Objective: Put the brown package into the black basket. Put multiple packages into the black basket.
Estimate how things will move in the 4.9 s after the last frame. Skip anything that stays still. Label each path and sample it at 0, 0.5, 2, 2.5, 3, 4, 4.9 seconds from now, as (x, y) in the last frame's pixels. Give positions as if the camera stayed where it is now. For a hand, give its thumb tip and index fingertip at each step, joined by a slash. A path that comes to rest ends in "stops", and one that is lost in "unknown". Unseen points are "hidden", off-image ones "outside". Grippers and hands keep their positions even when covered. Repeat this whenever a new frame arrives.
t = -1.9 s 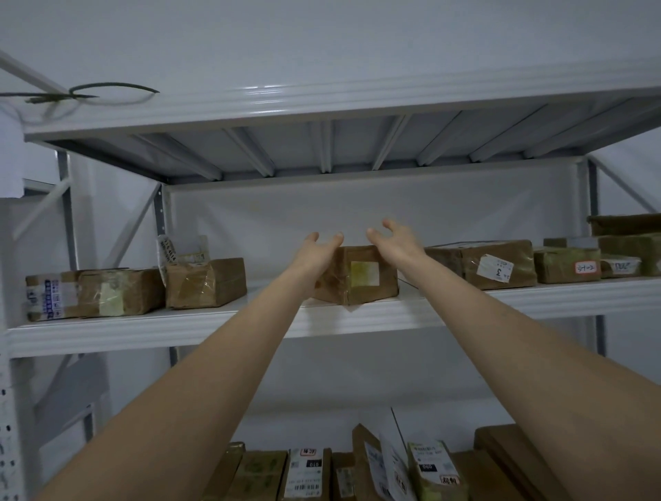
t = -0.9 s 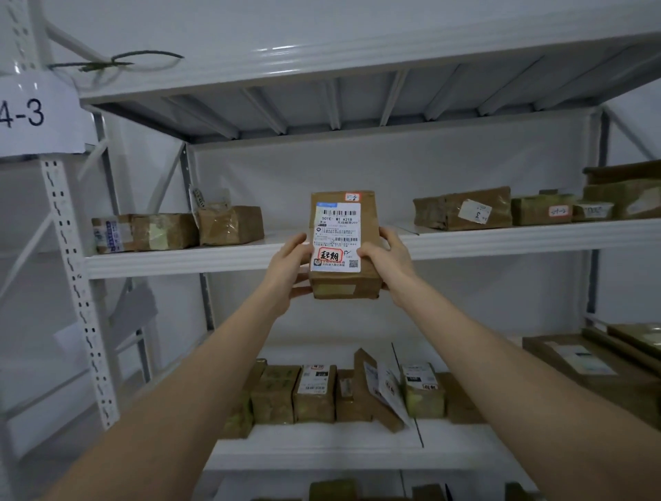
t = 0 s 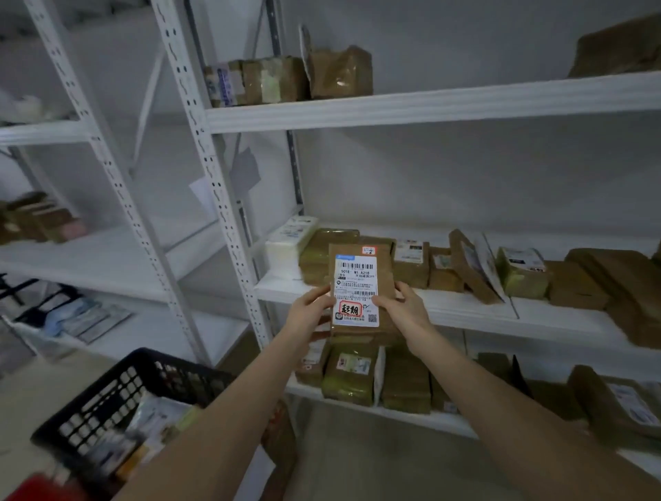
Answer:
brown box with blue-cornered label: (360, 290) (249, 391) (167, 419) (133, 403) (138, 402) (147, 405) (147, 405)
left hand: (337, 300)/(335, 287) (232, 410)/(227, 401) (162, 431)/(156, 436) (134, 418)/(118, 418) (149, 419)/(132, 414) (274, 349)/(274, 316) (393, 165)/(394, 129)
right hand: (371, 297)/(388, 281) (262, 395)/(268, 374) (178, 415)/(184, 408) (147, 410)/(147, 389) (158, 410)/(157, 390) (293, 347)/(303, 317) (421, 167)/(427, 130)

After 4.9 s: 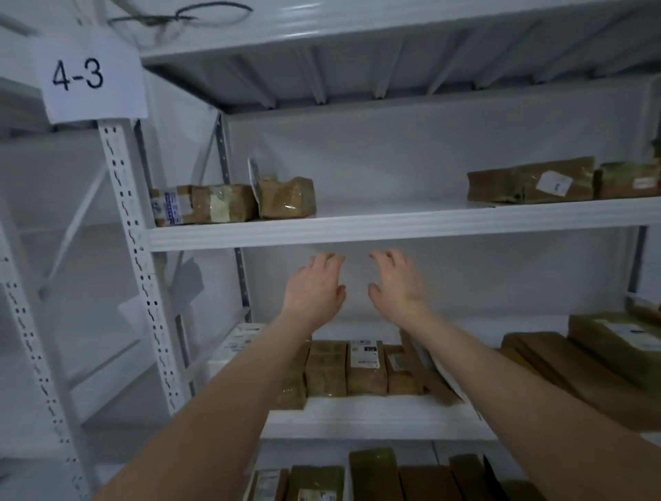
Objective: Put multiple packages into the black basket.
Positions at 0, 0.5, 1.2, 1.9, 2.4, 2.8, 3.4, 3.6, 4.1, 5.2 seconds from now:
brown box with red-cornered label: (286, 197) (286, 194) (352, 174) (401, 158) (405, 203) (384, 312) (293, 490) outside outside outside
left hand: (344, 281)/(342, 248) (273, 178)/(261, 161) (345, 168)/(345, 181) (386, 167)/(375, 164) (384, 200)/(383, 193) (359, 309)/(351, 295) (280, 495)/(272, 479) outside outside outside
right hand: (370, 281)/(370, 248) (289, 191)/(298, 161) (369, 172)/(379, 160) (423, 176)/(426, 162) (423, 211)/(426, 193) (397, 309)/(400, 303) (314, 475)/(314, 472) outside outside outside

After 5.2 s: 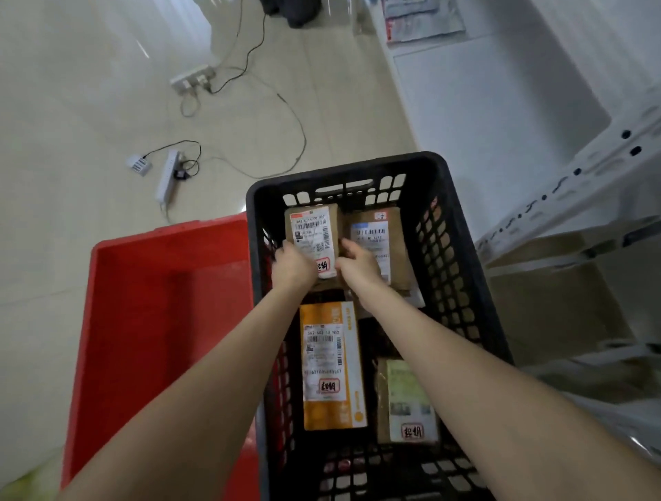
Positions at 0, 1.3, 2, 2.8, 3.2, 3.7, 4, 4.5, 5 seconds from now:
brown box with blue-cornered label: (376, 246) (390, 254) (389, 285) stops
brown box with red-cornered label: (314, 244) (318, 255) (311, 287) stops
left hand: (302, 256)/(290, 247) (327, 311)/(319, 253) outside unknown
right hand: (332, 260)/(341, 237) (375, 294)/(396, 257) unknown

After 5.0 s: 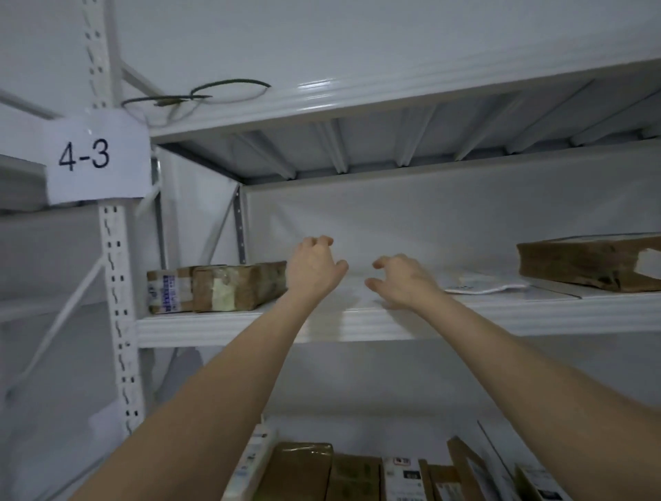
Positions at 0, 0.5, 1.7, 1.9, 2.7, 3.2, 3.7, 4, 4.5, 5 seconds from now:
taped brown box with 010 label: (238, 286) (255, 287) (350, 239) (352, 241) (304, 311) outside outside outside outside outside
left hand: (342, 257)/(327, 236) (241, 250)/(230, 271) (324, 265)/(323, 234) (329, 255)/(325, 229) (279, 349)/(257, 306) outside outside outside outside outside
right hand: (366, 277)/(376, 264) (266, 268)/(266, 274) (373, 270)/(377, 229) (375, 263)/(382, 239) (326, 328)/(338, 297) outside outside outside outside outside

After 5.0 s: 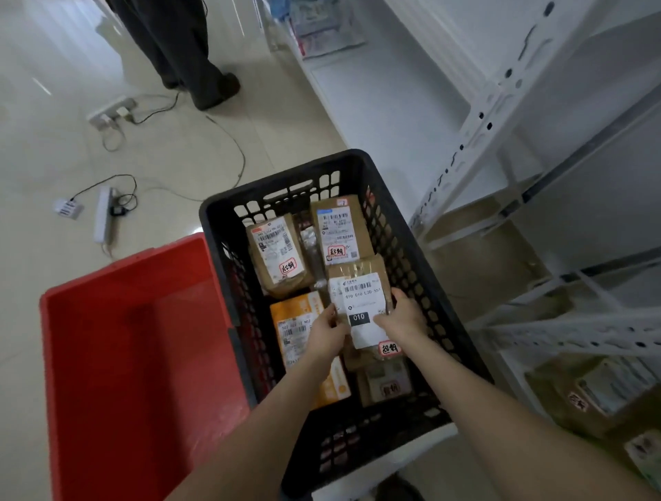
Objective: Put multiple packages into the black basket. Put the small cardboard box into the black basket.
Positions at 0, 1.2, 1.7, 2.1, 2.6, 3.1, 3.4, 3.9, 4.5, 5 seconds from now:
taped brown box with 010 label: (365, 310) (377, 306) stops
left hand: (347, 327)/(346, 305) (368, 363)/(372, 296) outside/(626, 416) unknown
right hand: (376, 319)/(382, 296) (389, 356)/(404, 302) outside unknown

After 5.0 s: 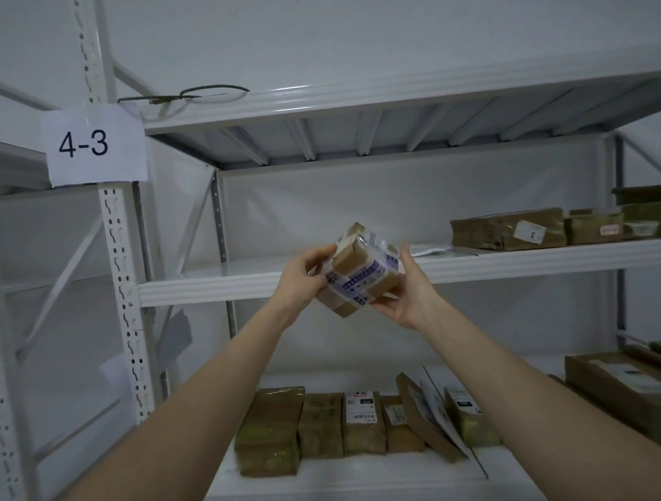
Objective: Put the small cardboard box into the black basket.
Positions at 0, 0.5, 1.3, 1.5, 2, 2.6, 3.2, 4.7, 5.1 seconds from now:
small box with blue-printed tape: (358, 271) (355, 331) (349, 390) (353, 377) (332, 408) (290, 480) outside outside outside
left hand: (330, 278)/(338, 249) (323, 330)/(332, 312) (327, 377)/(321, 362) (327, 368)/(307, 383) (321, 408)/(316, 397) outside/(263, 464) outside outside outside
right hand: (394, 247)/(371, 270) (381, 322)/(366, 333) (374, 377)/(375, 384) (373, 380)/(370, 384) (358, 419)/(353, 393) (315, 483)/(310, 454) outside outside outside

